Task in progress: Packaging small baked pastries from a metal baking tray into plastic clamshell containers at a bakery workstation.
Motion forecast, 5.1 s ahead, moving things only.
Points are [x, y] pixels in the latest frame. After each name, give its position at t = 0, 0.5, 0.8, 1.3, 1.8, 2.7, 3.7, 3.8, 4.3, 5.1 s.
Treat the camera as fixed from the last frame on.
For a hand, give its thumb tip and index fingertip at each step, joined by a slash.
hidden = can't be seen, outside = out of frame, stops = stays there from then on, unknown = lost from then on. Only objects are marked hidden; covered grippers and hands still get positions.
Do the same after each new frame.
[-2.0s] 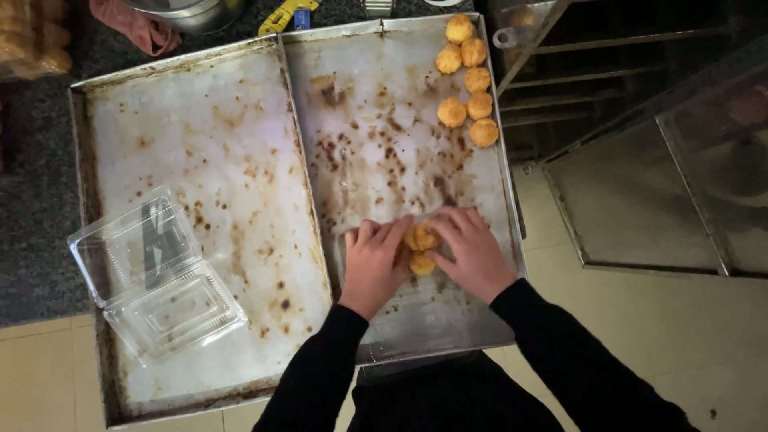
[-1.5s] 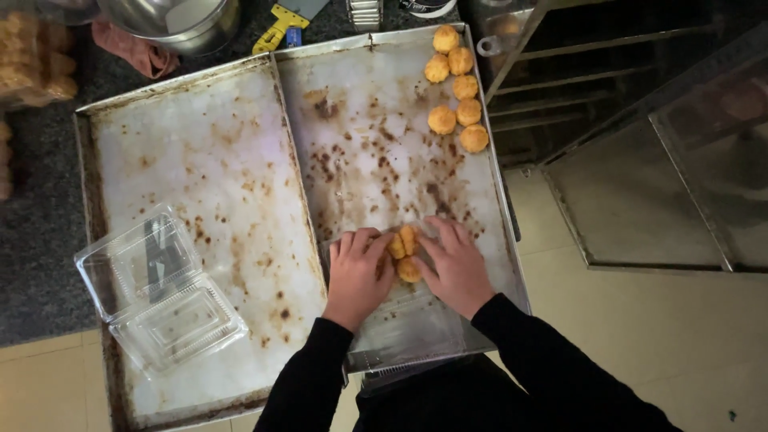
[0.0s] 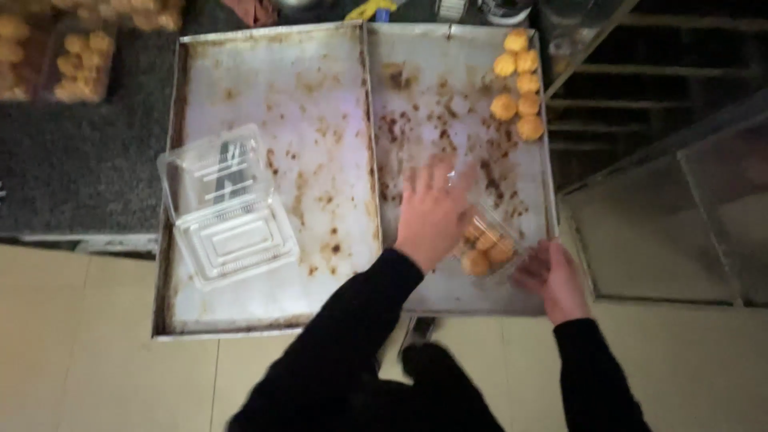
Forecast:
clear plastic clamshell container: [478, 240] [476, 243] [319, 252] [77, 204] [64, 173] [49, 182] [60, 192] [61, 192] [60, 192] [83, 174]
black stapler: [230, 172] [230, 172] [230, 172] [230, 172] [230, 172] [85, 233] [94, 245] [89, 239] [91, 235] [61, 247]
left hand: [475, 210]/[473, 163] [461, 205]/[446, 173] [308, 217]/[289, 174] [76, 210]/[59, 178] [84, 210]/[72, 169] [50, 203]/[63, 176] [42, 214]/[67, 187] [45, 214]/[69, 189] [39, 213]/[63, 188] [57, 224]/[74, 224]
right hand: [556, 244]/[540, 247] [523, 236]/[519, 234] [365, 256]/[362, 238] [108, 216]/[139, 211] [178, 225]/[201, 201] [111, 219]/[81, 240] [97, 238]/[114, 271] [94, 236]/[110, 269] [94, 234]/[112, 269] [60, 240]/[75, 280]

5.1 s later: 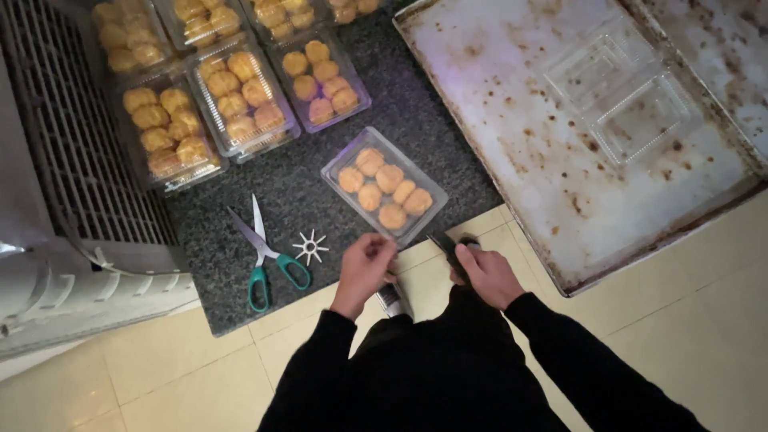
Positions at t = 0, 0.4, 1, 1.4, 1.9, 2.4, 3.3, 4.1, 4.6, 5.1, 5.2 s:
clear plastic clamshell container: [384, 187] [383, 183] [384, 183] [384, 186] [373, 213] [362, 221] [355, 221] [364, 216] [376, 145] [319, 72] [319, 72]
black stapler: [451, 252] [437, 253] [429, 246] [433, 254] [478, 253] [451, 251] [437, 242] [424, 167] [442, 177] stops
round golden pastry: [404, 192] [403, 187] [403, 187] [403, 193] [353, 228] hidden hidden hidden hidden hidden hidden
round golden pastry: [418, 202] [416, 196] [417, 197] [416, 203] [337, 234] hidden hidden hidden hidden hidden hidden
left hand: [395, 244]/[392, 242] [401, 238]/[403, 245] [402, 238]/[404, 246] [398, 245]/[397, 250] [361, 191]/[349, 178] [424, 208]/[418, 212] [424, 222]/[420, 225] [361, 244]/[354, 258] [357, 159]/[349, 161] [316, 293]/[310, 287] [316, 300]/[310, 293]
right hand: [450, 245]/[462, 281] [437, 244]/[443, 280] [431, 241]/[442, 274] [435, 249]/[440, 282] [490, 239]/[472, 279] [458, 245]/[466, 273] [442, 236]/[457, 264] [417, 176]/[429, 158] [407, 128]/[412, 141] [343, 58]/[358, 76] [339, 57]/[358, 73]

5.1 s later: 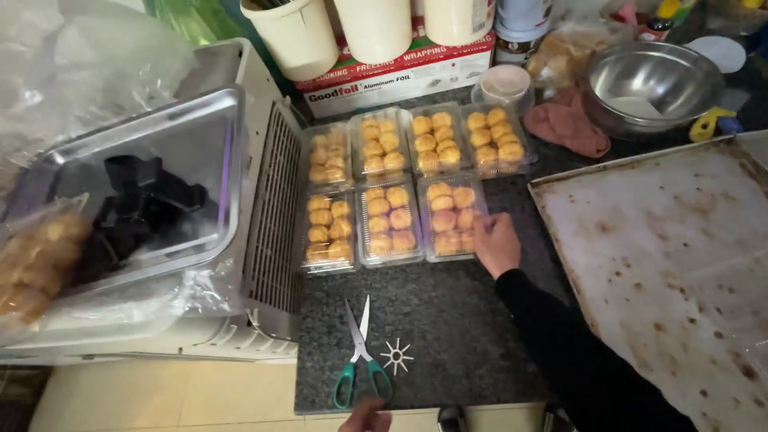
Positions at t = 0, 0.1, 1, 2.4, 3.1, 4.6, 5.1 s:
left hand: [387, 414]/[384, 405] [385, 420]/[381, 410] outside outside outside outside outside
right hand: [478, 214]/[486, 229] [475, 214]/[487, 226] outside outside/[757, 290] outside outside outside

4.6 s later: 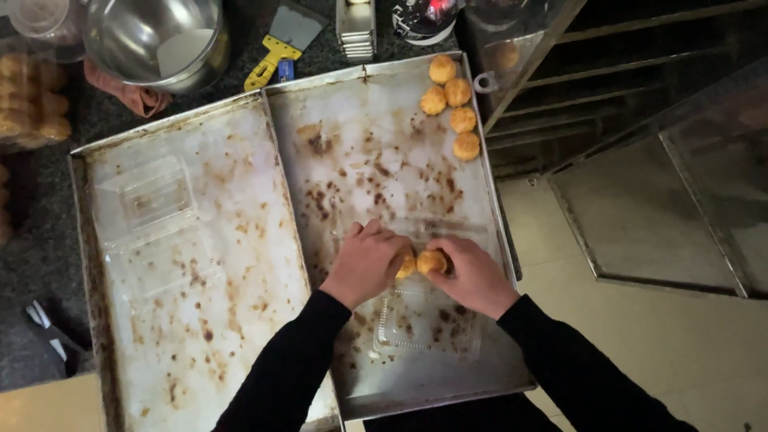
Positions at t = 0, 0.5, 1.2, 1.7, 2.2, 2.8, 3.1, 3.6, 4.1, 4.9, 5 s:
round golden pastry: [466, 145] [465, 145] [472, 239] [460, 266] stops
round golden pastry: [433, 101] [433, 101] [403, 191] [402, 219] [400, 242] [400, 242] hidden hidden hidden hidden hidden
round golden pastry: [442, 70] [442, 70] [442, 70] [442, 70] [445, 68] [429, 95] [433, 191] [428, 234] [425, 240] stops
round golden pastry: [457, 91] [457, 91] [457, 91] [457, 91] [457, 91] [457, 91] [457, 91] [457, 91] [458, 91] [463, 224] [459, 227]
round golden pastry: [462, 119] [462, 119] [462, 119] [462, 119] [462, 119] [461, 149] [481, 174] [508, 214] [521, 223] [485, 223] [483, 229]
left hand: [402, 259]/[408, 248] [428, 132]/[424, 104] [407, 195]/[396, 167] [403, 234]/[399, 230] [437, 104]/[443, 67] [432, 98]/[424, 76] [435, 203]/[423, 168] [429, 248]/[425, 227] [442, 98]/[454, 71] [475, 244]/[470, 201] [472, 247]/[465, 205]
right hand: [426, 274]/[428, 246] [460, 160]/[474, 137] [462, 248]/[472, 221] [437, 273]/[440, 240] [462, 155]/[469, 130] [457, 165]/[459, 140] [479, 177]/[485, 150] [510, 210]/[509, 195] [517, 234]/[518, 211] [477, 247]/[482, 204] [476, 252]/[479, 209]

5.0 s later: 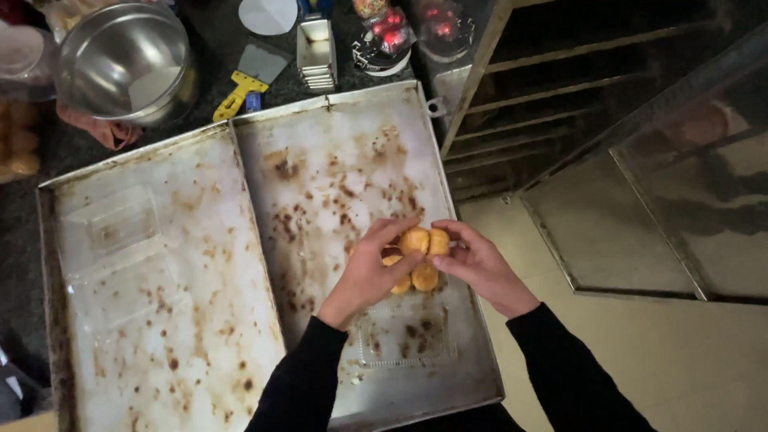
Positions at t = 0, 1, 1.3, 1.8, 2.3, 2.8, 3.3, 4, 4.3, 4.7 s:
clear plastic clamshell container: [402, 292] [402, 292] [402, 292] [397, 279] [229, 374] outside outside outside outside outside
black stapler: [12, 382] [12, 382] [12, 382] [12, 382] [12, 382] [12, 382] [12, 382] [36, 356] outside outside
round golden pastry: hidden hidden hidden [368, 281] [204, 382] outside outside hidden hidden hidden
round golden pastry: [400, 282] hidden hidden [398, 276] [234, 363] outside outside hidden hidden hidden
round golden pastry: [425, 277] [425, 277] [425, 277] [426, 272] [258, 353] outside outside hidden hidden hidden
round golden pastry: hidden hidden hidden [360, 255] [183, 351] outside outside outside outside outside
round golden pastry: [391, 260] hidden hidden [386, 250] [211, 337] outside outside outside hidden hidden
round golden pastry: [414, 241] [415, 245] [406, 251] [410, 246] [246, 315] outside outside outside hidden hidden
round golden pastry: [438, 242] [435, 244] [422, 248] [428, 244] [258, 308] outside outside outside hidden hidden
left hand: [425, 259]/[418, 220] [415, 259]/[412, 213] [399, 265]/[402, 240] [349, 297]/[341, 278] outside/[141, 414] outside outside outside outside outside
right hand: [432, 265]/[434, 224] [435, 264]/[440, 228] [425, 261]/[429, 240] [450, 272]/[449, 249] [305, 318]/[295, 294] outside [8, 376]/[11, 363] [2, 372]/[48, 360] outside outside

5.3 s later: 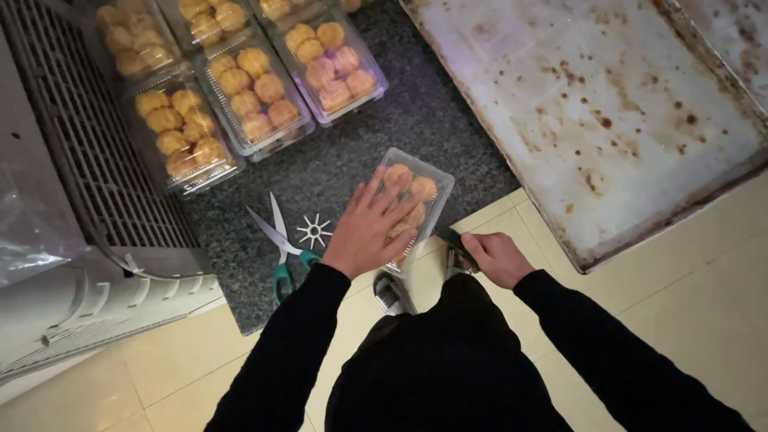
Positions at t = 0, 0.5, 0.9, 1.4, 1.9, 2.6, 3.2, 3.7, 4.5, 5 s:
clear plastic clamshell container: [406, 208] [407, 208] [403, 207] [398, 192] [399, 188] [397, 188] [385, 190] [387, 222] [378, 221] [375, 219]
black stapler: [458, 246] [450, 240] [451, 241] [475, 260] [451, 254] [444, 254] [499, 244] [482, 246] [461, 238] [451, 243]
round golden pastry: [424, 188] [424, 188] [422, 187] [385, 161] [381, 159] [381, 159] hidden hidden hidden hidden
left hand: [416, 231]/[421, 195] [417, 232]/[423, 195] [418, 230]/[420, 195] [406, 252]/[401, 248] [419, 243]/[420, 249] [414, 243]/[415, 251] [402, 157]/[397, 144] [444, 199]/[438, 203] [446, 214]/[437, 219] [445, 222]/[436, 225]
right hand: [460, 233]/[472, 270] [454, 231]/[472, 265] [451, 232]/[468, 258] [483, 246]/[481, 287] [455, 247]/[472, 281] [448, 249]/[462, 278] [505, 229]/[492, 275] [493, 240]/[496, 276] [469, 230]/[492, 256] [459, 243]/[473, 265]

